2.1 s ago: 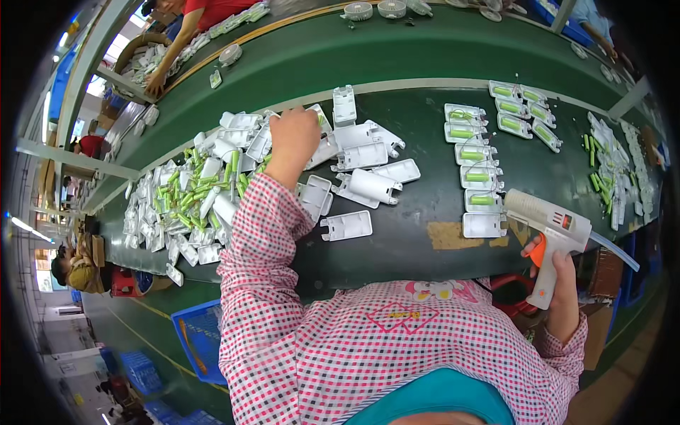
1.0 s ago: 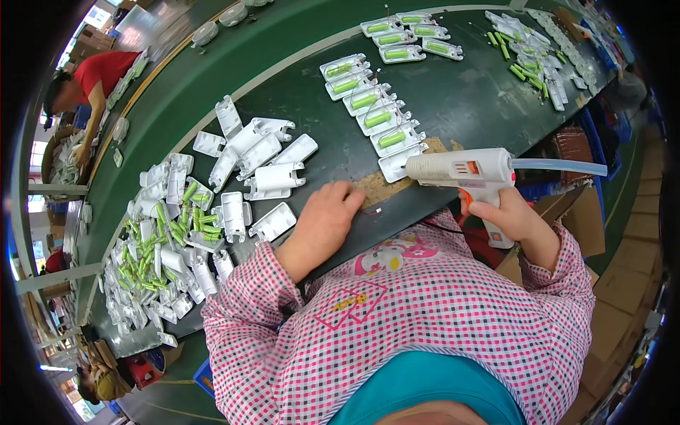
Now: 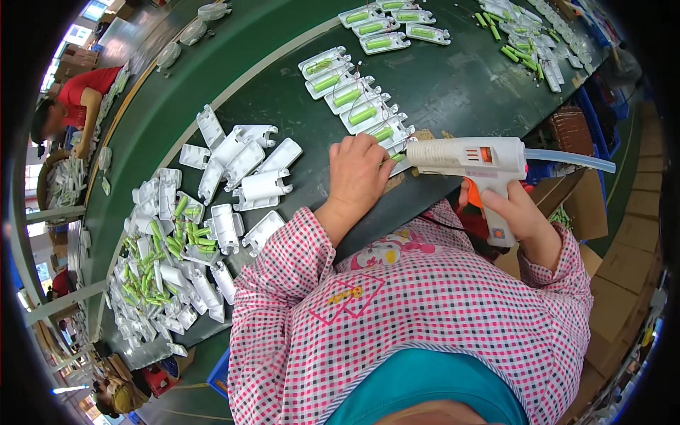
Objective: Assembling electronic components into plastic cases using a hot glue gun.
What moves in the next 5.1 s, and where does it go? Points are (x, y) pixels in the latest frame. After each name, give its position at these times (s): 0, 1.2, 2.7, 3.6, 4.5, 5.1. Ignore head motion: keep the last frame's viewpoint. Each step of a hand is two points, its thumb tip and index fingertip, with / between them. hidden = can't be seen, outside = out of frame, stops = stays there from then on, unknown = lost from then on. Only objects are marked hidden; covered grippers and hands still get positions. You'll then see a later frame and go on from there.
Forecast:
white hot glue gun: (478, 161) (480, 152) (456, 155) (459, 161) (456, 157) (463, 144)
left hand: (390, 164)/(384, 160) (459, 240)/(460, 228) (464, 237)/(465, 229) (462, 240)/(461, 231) (462, 240)/(462, 228) (469, 233)/(469, 220)
right hand: (483, 193)/(466, 175) (480, 184)/(455, 173) (453, 83)/(456, 82) (468, 91)/(468, 93) (478, 122)/(481, 123) (485, 213)/(473, 195)

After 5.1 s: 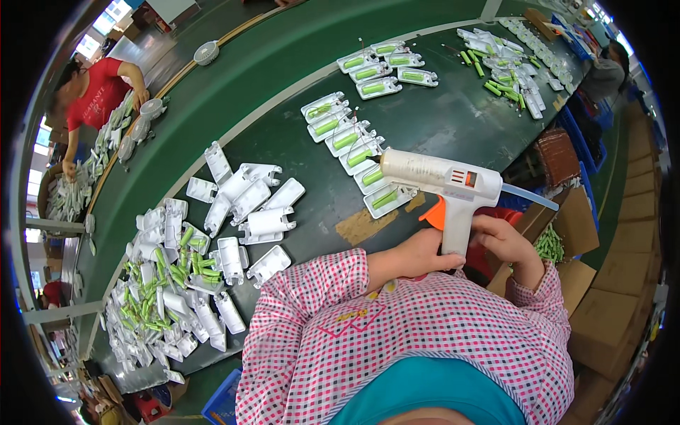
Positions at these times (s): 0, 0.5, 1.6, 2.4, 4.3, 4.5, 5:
white hot glue gun: (452, 181) (496, 184) (493, 193) (518, 187) (532, 192) (523, 185) (523, 166)
green battery with wire: (385, 199) (385, 199) (407, 226) (453, 191) (488, 159) (506, 131) (506, 131)
white plastic case: (388, 200) (388, 200) (410, 226) (456, 191) (491, 159) (508, 130) (508, 130)
white case with green battery: (329, 124) (343, 120) (451, 81) stops
white case with green battery: (347, 138) (347, 138) (392, 158) (461, 92) stops
white case with green battery: (361, 156) (361, 156) (396, 182) (425, 151) (461, 128) stops
white case with green battery: (373, 177) (373, 177) (404, 203) (443, 170) (470, 147) (464, 144) (464, 144)
left hand: (460, 262)/(460, 251) (351, 136)/(345, 134) (392, 231)/(393, 171) (446, 215)/(451, 161) (461, 180)/(470, 139) (409, 120)/(404, 110) (425, 112)/(420, 105)
right hand: (475, 243)/(463, 227) (494, 215)/(467, 185) (491, 222)/(472, 197) (511, 213)/(497, 188) (518, 207)/(512, 181) (510, 205)/(501, 180) (511, 185)/(502, 161)

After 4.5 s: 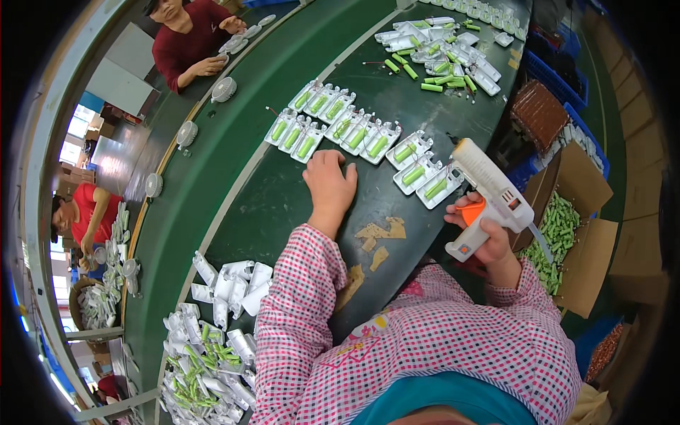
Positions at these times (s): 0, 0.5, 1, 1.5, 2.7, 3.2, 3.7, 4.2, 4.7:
white hot glue gun: (495, 191) (488, 170) (496, 159) (508, 139) (533, 161) (536, 168) (534, 175) (521, 162) (521, 147)
white case with green battery: (408, 150) (408, 150) (410, 142) (408, 126) stops
white case with green battery: (416, 173) (416, 173) (429, 156) (427, 138) stops
white case with green battery: (308, 142) (308, 142) (308, 142) (308, 142) (310, 145) (459, 191) (464, 157) (463, 163) (463, 163)
left hand: (355, 168)/(345, 160) (368, 151)/(360, 147) (423, 184)/(411, 179) (406, 167)/(399, 162) (310, 165)/(304, 165) (453, 218)/(447, 211) (459, 183)/(455, 177) (460, 201)/(459, 195) (297, 295)/(275, 274)
right hand: (486, 222)/(469, 195) (480, 200)/(464, 173) (486, 187)/(470, 158) (498, 162)/(480, 140) (529, 190)/(510, 163) (533, 196)/(516, 170) (530, 200)/(513, 176) (513, 185)/(498, 162) (517, 172)/(500, 148)

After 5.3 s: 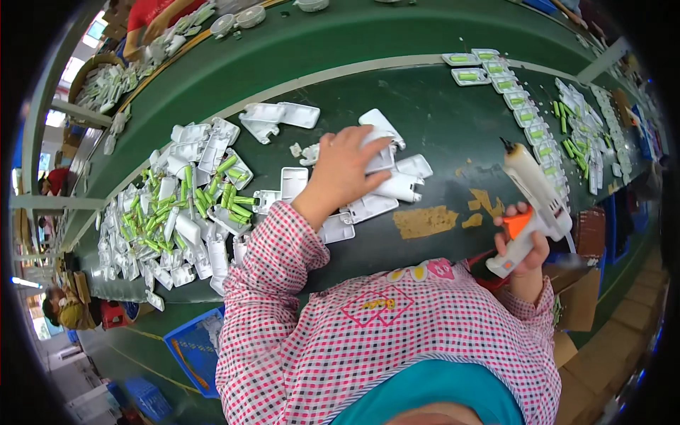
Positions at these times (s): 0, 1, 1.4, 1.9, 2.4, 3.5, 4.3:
white hot glue gun: (540, 198) (498, 218) (502, 217) (509, 211) (518, 207) (522, 210) hidden
white plastic case: hidden (399, 148) (395, 135) (415, 126) (401, 117) stops
white plastic case: (397, 187) (408, 200) (408, 200) (408, 200) (422, 202) hidden hidden
white plastic case: (412, 168) (436, 182) (436, 182) (436, 182) (436, 182) (433, 209) (421, 182)
white plastic case: (371, 206) (383, 220) stops
left hand: (381, 171)/(383, 138) (385, 167)/(402, 137) (382, 158)/(388, 131) (399, 143)/(398, 130) (410, 212)/(423, 182) (403, 204)/(424, 205) (412, 192)/(422, 164)
right hand: (538, 234)/(519, 202) (499, 246)/(474, 224) (501, 246)/(476, 227) (506, 243)/(483, 220) (514, 240)/(493, 215) (517, 240)/(498, 212) unknown

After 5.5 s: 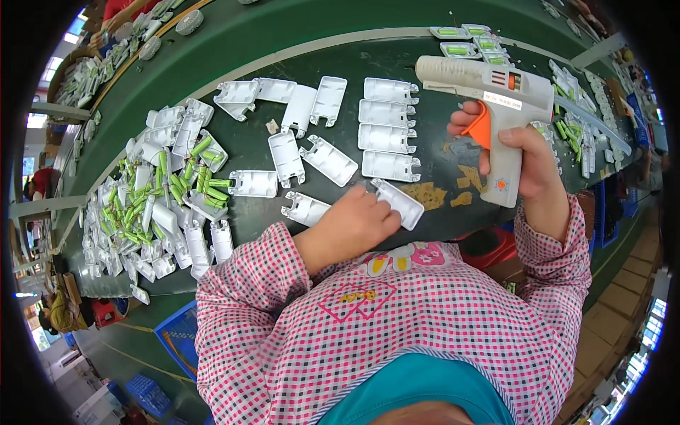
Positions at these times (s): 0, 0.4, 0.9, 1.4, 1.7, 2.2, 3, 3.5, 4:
white hot glue gun: (497, 91) (466, 84) (452, 85) (455, 84) (459, 85) (488, 95) (487, 98) (470, 100) (469, 95)
white plastic case: (398, 203) (408, 219) (412, 195) (420, 187) stops
green battery with wire: hidden hidden hidden hidden hidden hidden (385, 79) (390, 88) (395, 90)
left hand: (380, 225)/(383, 219) (393, 242)/(400, 225) (387, 209)/(388, 203) (396, 212)/(397, 200) (256, 178)/(257, 173) (222, 176)/(226, 172) (383, 83)/(382, 74) (376, 88)/(374, 85) (379, 86)/(376, 85)
right hand: (507, 129)/(466, 105) (469, 108)/(446, 108) (447, 106)/(435, 115) (449, 104)/(443, 113) (470, 105)/(448, 109) (500, 138)/(469, 106) (485, 125)/(462, 115) (466, 127)/(450, 120) (461, 120)/(448, 116)

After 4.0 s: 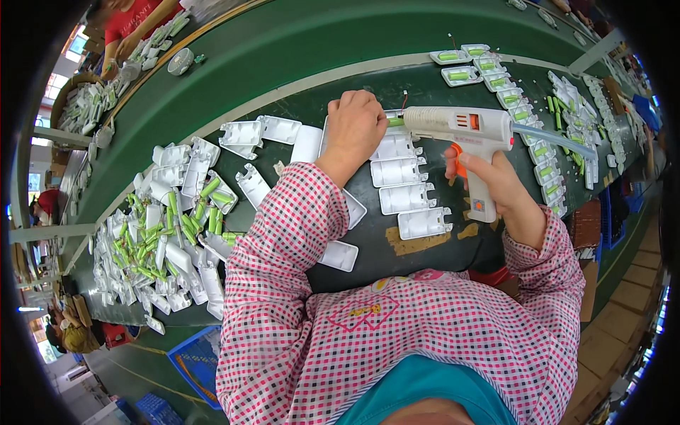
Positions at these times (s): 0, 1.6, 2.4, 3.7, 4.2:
white hot glue gun: (469, 127) (449, 149) (467, 159) (475, 158) (487, 154)
green battery with wire: hidden (314, 184) (383, 146) stops
green battery with wire: hidden (212, 196) (212, 196) (212, 196) (223, 186)
left hand: (380, 119)/(377, 119) (324, 188)/(321, 171) (380, 149)/(379, 139) (314, 157)/(313, 147) (215, 189)/(219, 178)
right hand: (461, 156)/(449, 149) (447, 178)/(435, 172) (469, 188)/(452, 176) (476, 185)/(457, 176) (495, 183)/(471, 171)

